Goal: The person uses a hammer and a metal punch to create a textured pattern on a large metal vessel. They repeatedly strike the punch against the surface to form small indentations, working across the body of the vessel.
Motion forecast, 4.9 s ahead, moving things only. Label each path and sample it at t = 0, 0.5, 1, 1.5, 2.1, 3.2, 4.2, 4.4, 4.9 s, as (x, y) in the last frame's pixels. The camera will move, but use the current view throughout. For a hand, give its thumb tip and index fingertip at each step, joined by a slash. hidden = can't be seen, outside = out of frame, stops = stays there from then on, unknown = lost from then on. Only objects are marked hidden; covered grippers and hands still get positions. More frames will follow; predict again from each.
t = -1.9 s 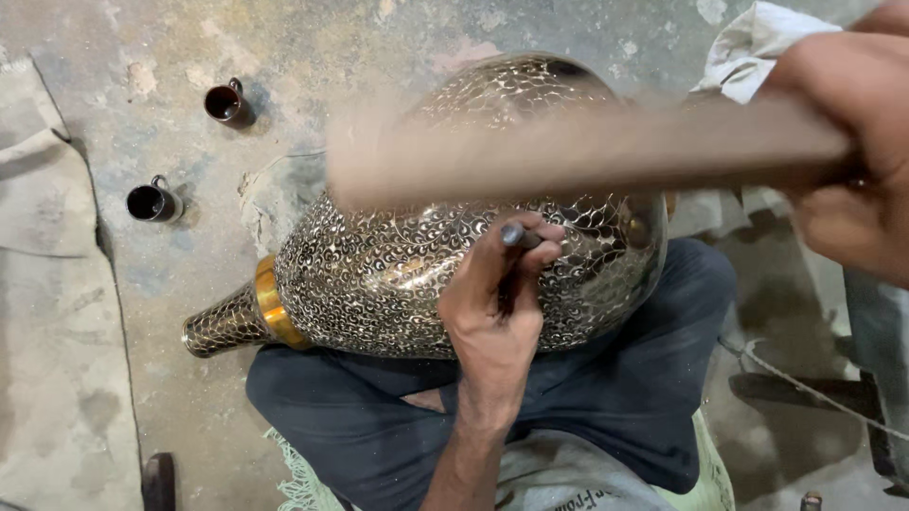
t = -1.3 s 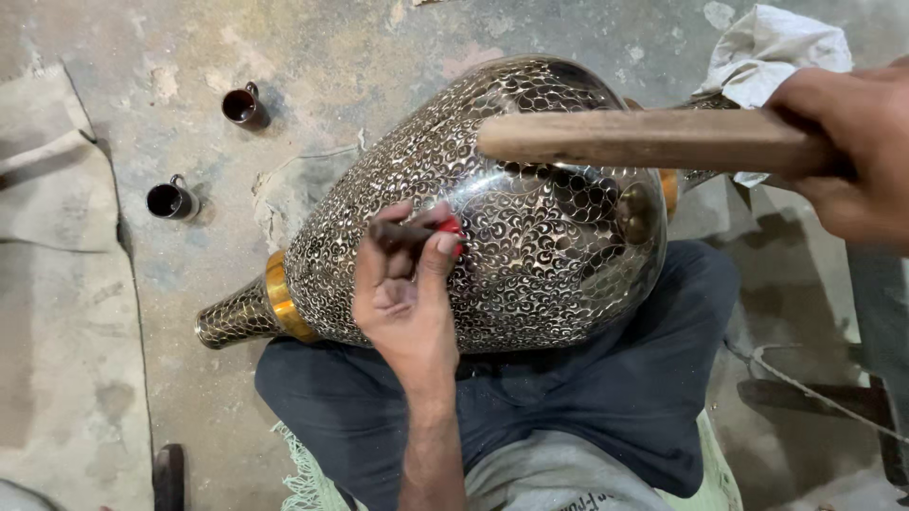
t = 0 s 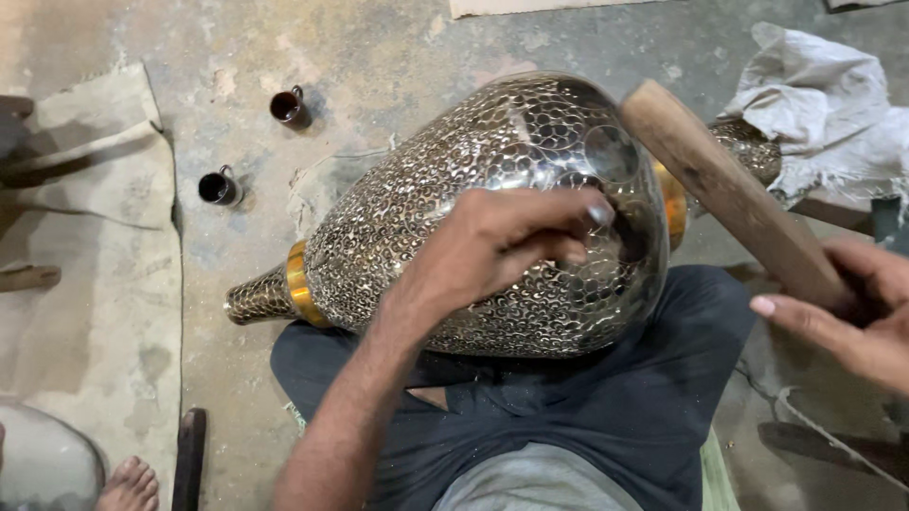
wooden mallet stick: (746, 203) (739, 257) (882, 286) (740, 245) (841, 301) (820, 196) (715, 238) (721, 251) (730, 220)
metal punch: (588, 220) (622, 241) (624, 252) (619, 241) (590, 237) (597, 240) (621, 247) (621, 251) (612, 207)
left hand: (572, 235)/(606, 213) (569, 244)/(638, 221) (569, 256)/(624, 236) (575, 249)/(625, 227) (561, 257)/(590, 219) (574, 262)/(604, 228) (582, 256)/(608, 244) (580, 262)/(609, 248) (591, 241)/(609, 196)
right hand: (759, 307)/(772, 273) (791, 348)/(796, 289) (800, 371)/(811, 325) (771, 350)/(776, 310) (740, 315)/(761, 297) (726, 318)/(736, 287) (812, 299)/(761, 308) (768, 317)/(775, 297) (771, 315)/(781, 274)

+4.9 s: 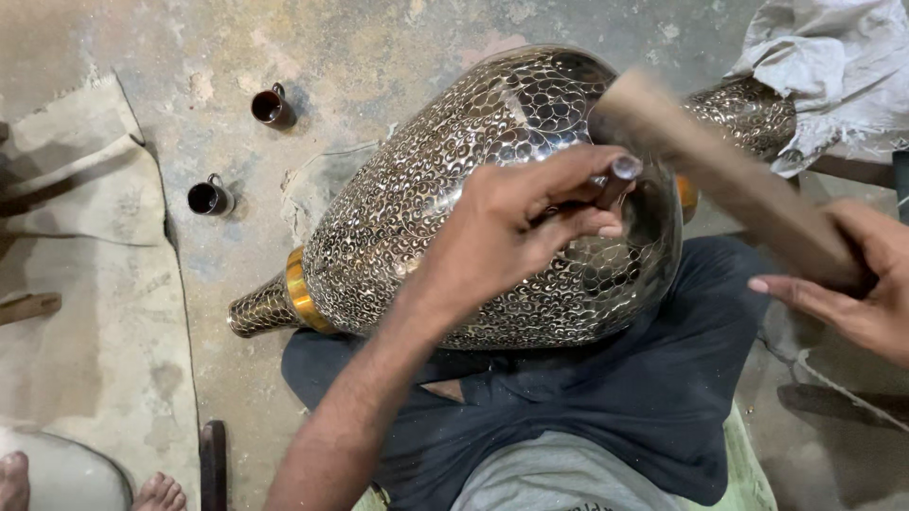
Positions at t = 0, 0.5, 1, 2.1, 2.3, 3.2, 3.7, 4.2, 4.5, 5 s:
wooden mallet stick: (736, 182) (714, 135) (683, 159) (809, 148) (770, 130) (827, 204) (841, 192) (760, 194) (843, 182) (757, 297)
metal punch: (616, 182) (597, 193) (593, 189) (618, 194) (621, 195) (637, 204) (645, 211) (642, 218) (601, 119) (668, 245)
left hand: (597, 220)/(612, 171) (587, 222)/(597, 173) (573, 213)/(577, 193) (583, 218)/(612, 179) (592, 219)/(616, 181) (603, 229)/(627, 201) (614, 241)/(643, 199) (609, 245)/(638, 213) (600, 172)/(623, 112) (640, 254)/(681, 234)
right hand: (783, 276)/(792, 233) (769, 222)/(776, 191) (771, 235)/(779, 202) (758, 253)/(761, 226) (762, 259)/(765, 227) (836, 218)/(787, 222) (815, 202)/(799, 208) (804, 216)/(806, 224) (778, 272)/(801, 275) (698, 375)/(710, 359)

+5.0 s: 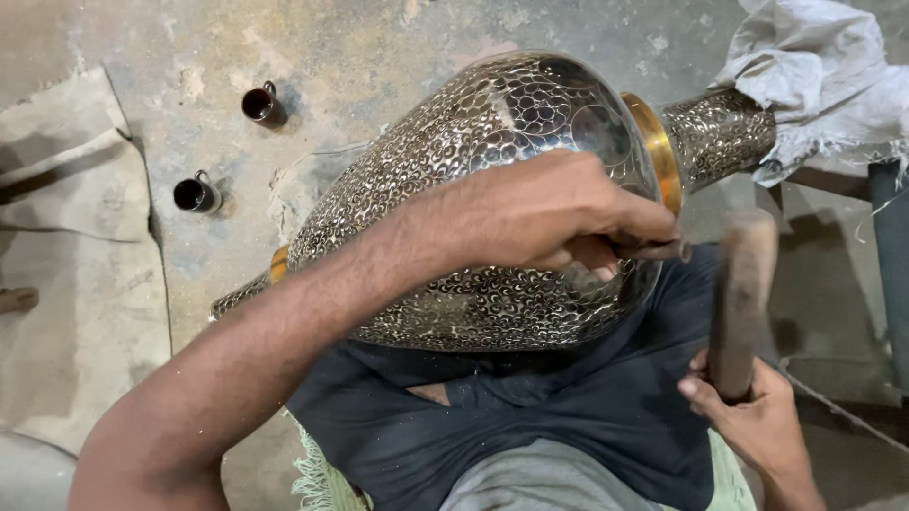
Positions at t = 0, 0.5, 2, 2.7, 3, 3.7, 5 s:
wooden mallet stick: (741, 305) (842, 324) (745, 308) (838, 370) (824, 366) (720, 336) (732, 273)
metal punch: (653, 251) (658, 254) (657, 288) (667, 304) (669, 306) (633, 294) (490, 196)
left hand: (627, 260)/(666, 240) (623, 266)/(674, 240) (637, 293)/(671, 280) (652, 305)/(676, 299) (645, 310)/(672, 299) (635, 308)/(667, 296) (504, 221)/(497, 173)
right hand: (683, 382)/(695, 366) (713, 356)/(735, 347) (708, 352)/(729, 354) (725, 341)/(754, 332) (713, 341)/(740, 320) (732, 349)/(749, 347) (676, 338)/(686, 329)

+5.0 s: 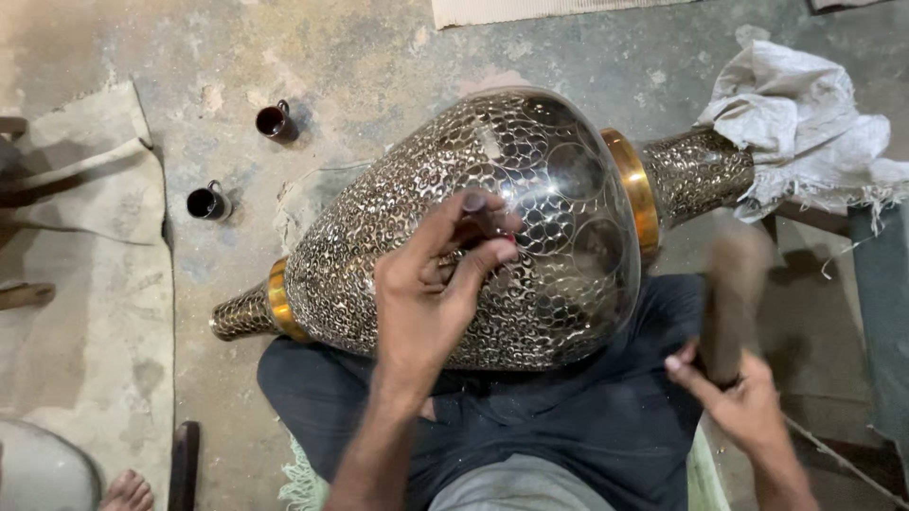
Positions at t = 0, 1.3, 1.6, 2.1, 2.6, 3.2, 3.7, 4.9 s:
wooden mallet stick: (730, 302) (834, 350) (726, 295) (695, 289) (839, 367) (749, 323) (819, 342) (839, 366)
metal punch: (483, 219) (648, 268) (642, 269) (652, 276) (650, 277) (653, 277) (652, 278) (658, 283)
left hand: (496, 243)/(490, 196) (612, 283)/(654, 257) (609, 289)/(651, 255) (625, 269)/(661, 266) (635, 285)/(648, 268) (625, 306)/(660, 270) (621, 305)/(664, 271) (615, 306)/(672, 273)
right hand: (672, 365)/(683, 357) (710, 375)/(730, 367) (713, 361)/(735, 351) (676, 366)/(692, 339) (715, 361)/(734, 346) (691, 338)/(712, 327) (699, 335)/(724, 332) (720, 329)/(752, 335)

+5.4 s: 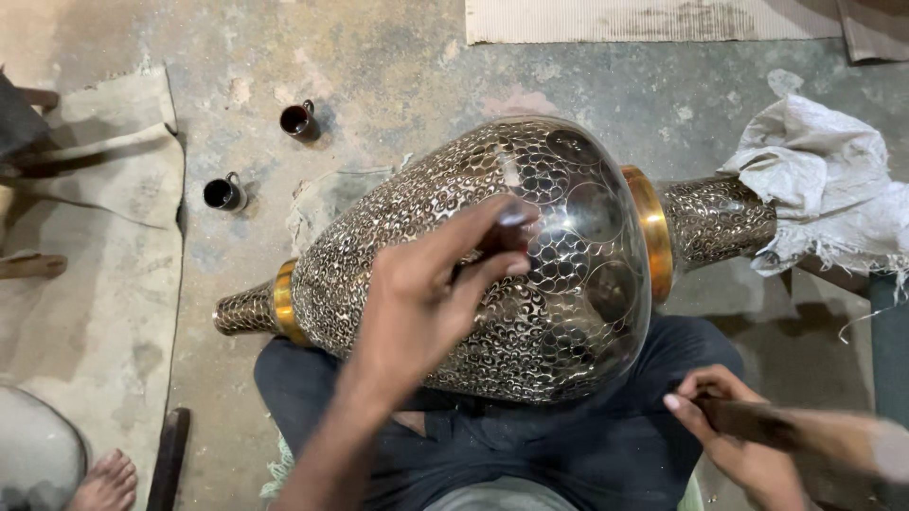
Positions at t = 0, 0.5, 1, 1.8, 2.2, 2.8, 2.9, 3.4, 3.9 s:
wooden mallet stick: (810, 433) (722, 225) (678, 209) (647, 211) (652, 235) (644, 224) (639, 239) (640, 197) (633, 227)
metal punch: (508, 229) (567, 263) (559, 263) (551, 264) hidden hidden hidden (553, 259) (530, 280)
left hand: (521, 250)/(524, 199) (573, 280)/(575, 235) (560, 280)/(564, 237) (549, 281)/(562, 270) (552, 283)/(562, 264) (553, 283)/(560, 255) (557, 282)/(567, 259) (552, 280)/(557, 249) (540, 279)/(549, 270)
right hand: (671, 402)/(684, 392) (781, 296)/(775, 249) (791, 253)/(771, 207) (789, 252)/(760, 208) (796, 267)/(763, 221) (768, 274)/(751, 220) (763, 275)/(752, 219) (760, 256)/(747, 213) (774, 259)/(749, 206)

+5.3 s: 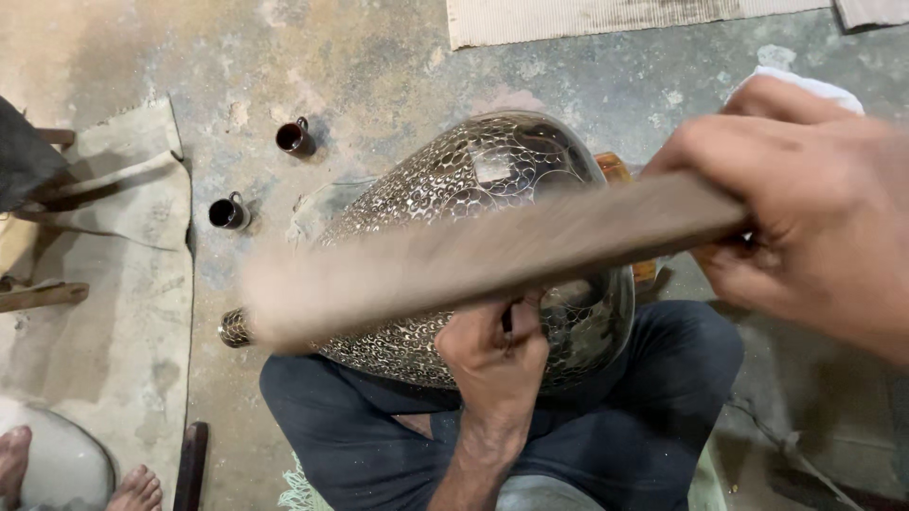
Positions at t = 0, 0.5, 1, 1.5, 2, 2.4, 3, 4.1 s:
wooden mallet stick: (511, 255) (557, 250) (569, 240) (581, 257) (618, 226) (609, 185) (590, 170) (506, 239)
metal punch: (507, 315) (509, 315) (512, 315) (513, 299) (514, 281) (514, 266) (516, 254) (501, 310)
left hand: (521, 285)/(523, 296) (518, 297)/(523, 280) (531, 285)/(534, 272) (523, 293)/(536, 279) (525, 277)/(537, 272) (539, 264)/(530, 243) (534, 264)/(523, 234) (526, 269)/(525, 265)
right hand: (714, 238)/(668, 185) (727, 250)/(690, 196) (736, 241)/(694, 186) (740, 236)/(699, 186) (771, 226)/(733, 177) (762, 197)/(730, 149) (726, 219)/(704, 166) (726, 226)/(674, 174)

